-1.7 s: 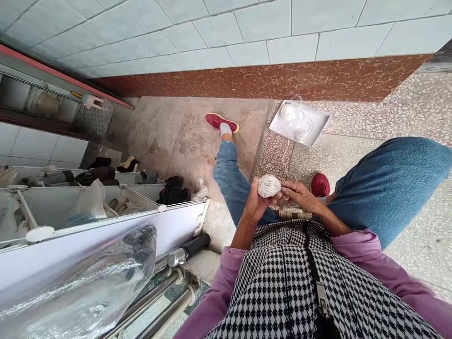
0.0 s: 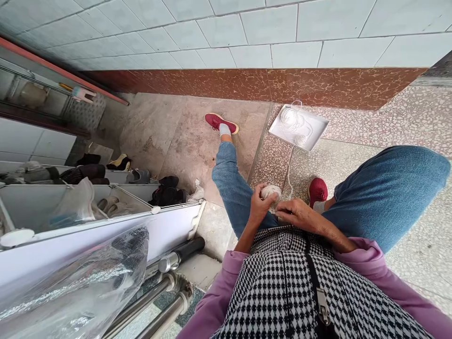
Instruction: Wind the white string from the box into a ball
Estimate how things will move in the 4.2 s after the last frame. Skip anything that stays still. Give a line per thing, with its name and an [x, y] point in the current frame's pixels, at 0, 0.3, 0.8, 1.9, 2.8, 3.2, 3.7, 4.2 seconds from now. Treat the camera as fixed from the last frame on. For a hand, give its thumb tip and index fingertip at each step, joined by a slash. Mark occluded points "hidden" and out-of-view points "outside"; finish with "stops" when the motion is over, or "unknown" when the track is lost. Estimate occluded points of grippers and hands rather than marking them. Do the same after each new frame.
large white string ball: [271, 195] [281, 208] [265, 191] [274, 199] [279, 211] [258, 195] [276, 219] [265, 198]
left hand: [278, 193]/[270, 188] [273, 194]/[282, 200] [268, 192]/[265, 183] [281, 207]/[275, 193] [277, 211]/[277, 201] [250, 196]/[257, 185] [269, 217]/[278, 206] [266, 199]/[259, 186]
right hand: [276, 210]/[281, 218] [285, 190]/[291, 197] [272, 211]/[281, 220] [279, 208]/[285, 216] [278, 207]/[283, 215] [276, 205]/[283, 215] [280, 202]/[285, 210] [270, 218]/[276, 227]

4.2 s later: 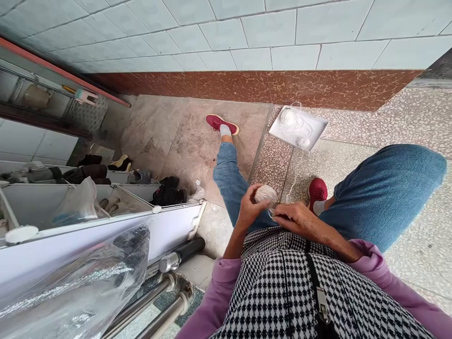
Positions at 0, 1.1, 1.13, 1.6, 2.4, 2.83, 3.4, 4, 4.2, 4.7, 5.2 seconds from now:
large white string ball: [266, 197] [275, 210] [275, 212] [259, 194] [258, 195] [275, 217] [265, 198] [272, 209] [271, 209] [266, 205] [267, 199]
left hand: [266, 198]/[260, 185] [276, 208]/[275, 200] [276, 209]/[277, 202] [256, 197]/[259, 184] [251, 197]/[255, 185] [272, 214]/[277, 204] [269, 199]/[263, 186] [275, 215]/[279, 197] [280, 220]/[276, 197] [274, 213]/[269, 192] [275, 208]/[269, 189]
right hand: [270, 217]/[276, 225] [278, 205]/[283, 212] [279, 203]/[285, 210] [274, 212]/[279, 220] [273, 209]/[280, 219] [280, 200]/[284, 207] [274, 216]/[276, 224] [272, 213]/[278, 224] [275, 214]/[280, 224] [277, 212]/[280, 219] [278, 203]/[284, 211]

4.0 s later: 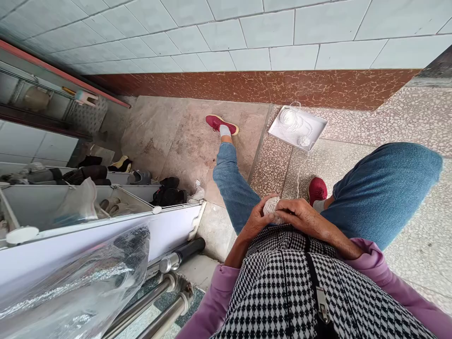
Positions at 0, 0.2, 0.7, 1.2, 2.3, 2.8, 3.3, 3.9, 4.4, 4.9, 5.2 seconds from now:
large white string ball: [272, 208] [271, 208] [265, 205] [266, 199] [272, 198] [269, 198] [269, 200] [271, 213] [264, 196] [279, 220] [281, 218]
left hand: [275, 214]/[278, 196] [280, 219]/[276, 197] [273, 213]/[269, 192] [275, 207]/[269, 188] [280, 207]/[275, 185] [276, 208]/[274, 186] [266, 208]/[269, 187] [265, 214]/[275, 200] [265, 206]/[261, 185] [274, 230]/[282, 203] [276, 223]/[284, 204]
right hand: [272, 213]/[278, 223] [274, 213]/[279, 223] [276, 212]/[280, 218] [277, 203]/[284, 211] [281, 201]/[286, 207] [291, 196]/[293, 200] [276, 199]/[283, 208] [280, 195]/[285, 205] [276, 207]/[282, 216] [279, 202]/[285, 211] [277, 202]/[282, 210]

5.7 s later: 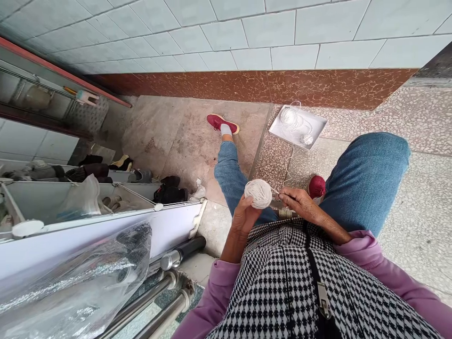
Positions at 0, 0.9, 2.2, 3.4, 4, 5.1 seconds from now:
large white string ball: [258, 194] [268, 200] [260, 193] [269, 208] [269, 205] [268, 211]
left hand: [254, 195]/[259, 184] [275, 204]/[272, 191] [266, 200]/[256, 186] [262, 216]/[269, 195] [273, 216]/[269, 195] [260, 217]/[268, 195]
right hand: [278, 196]/[284, 206] [277, 200]/[282, 209] [268, 216]/[280, 226] [278, 197]/[285, 207] [273, 208]/[283, 218] [279, 197]/[286, 208]

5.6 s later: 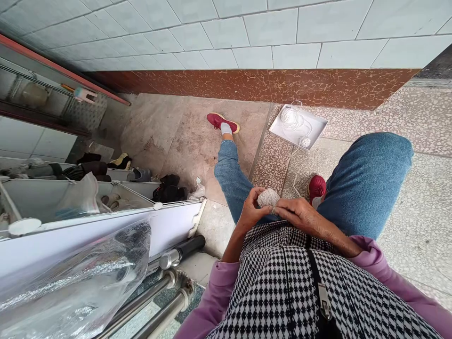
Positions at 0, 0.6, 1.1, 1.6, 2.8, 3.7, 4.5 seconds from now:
large white string ball: [268, 200] [262, 193] [266, 210] [268, 200] [256, 196] [281, 217] [278, 204]
left hand: [273, 208]/[264, 192] [263, 199]/[255, 187] [256, 214]/[264, 195] [273, 209]/[265, 192] [252, 203]/[255, 186] [281, 224]/[281, 204] [274, 211]/[275, 191]
right hand: [273, 209]/[282, 219] [269, 217]/[280, 225] [279, 196]/[288, 208] [273, 209]/[280, 219] [274, 206]/[282, 216] [279, 195]/[287, 205] [283, 189]/[287, 200]

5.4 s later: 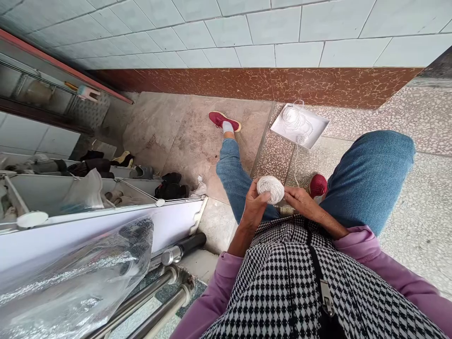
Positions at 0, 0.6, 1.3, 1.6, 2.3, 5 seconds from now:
large white string ball: [270, 189] [280, 208] [269, 188] [277, 212] [279, 211] [263, 184]
left hand: [271, 193]/[266, 179] [277, 210]/[281, 195] [269, 191]/[260, 181] [273, 213]/[275, 198] [274, 210]/[277, 199] [261, 187]/[263, 177]
right hand: [277, 194]/[283, 202] [284, 188]/[288, 198] [274, 207]/[284, 216] [284, 189]/[290, 200] [282, 192]/[291, 203] unknown

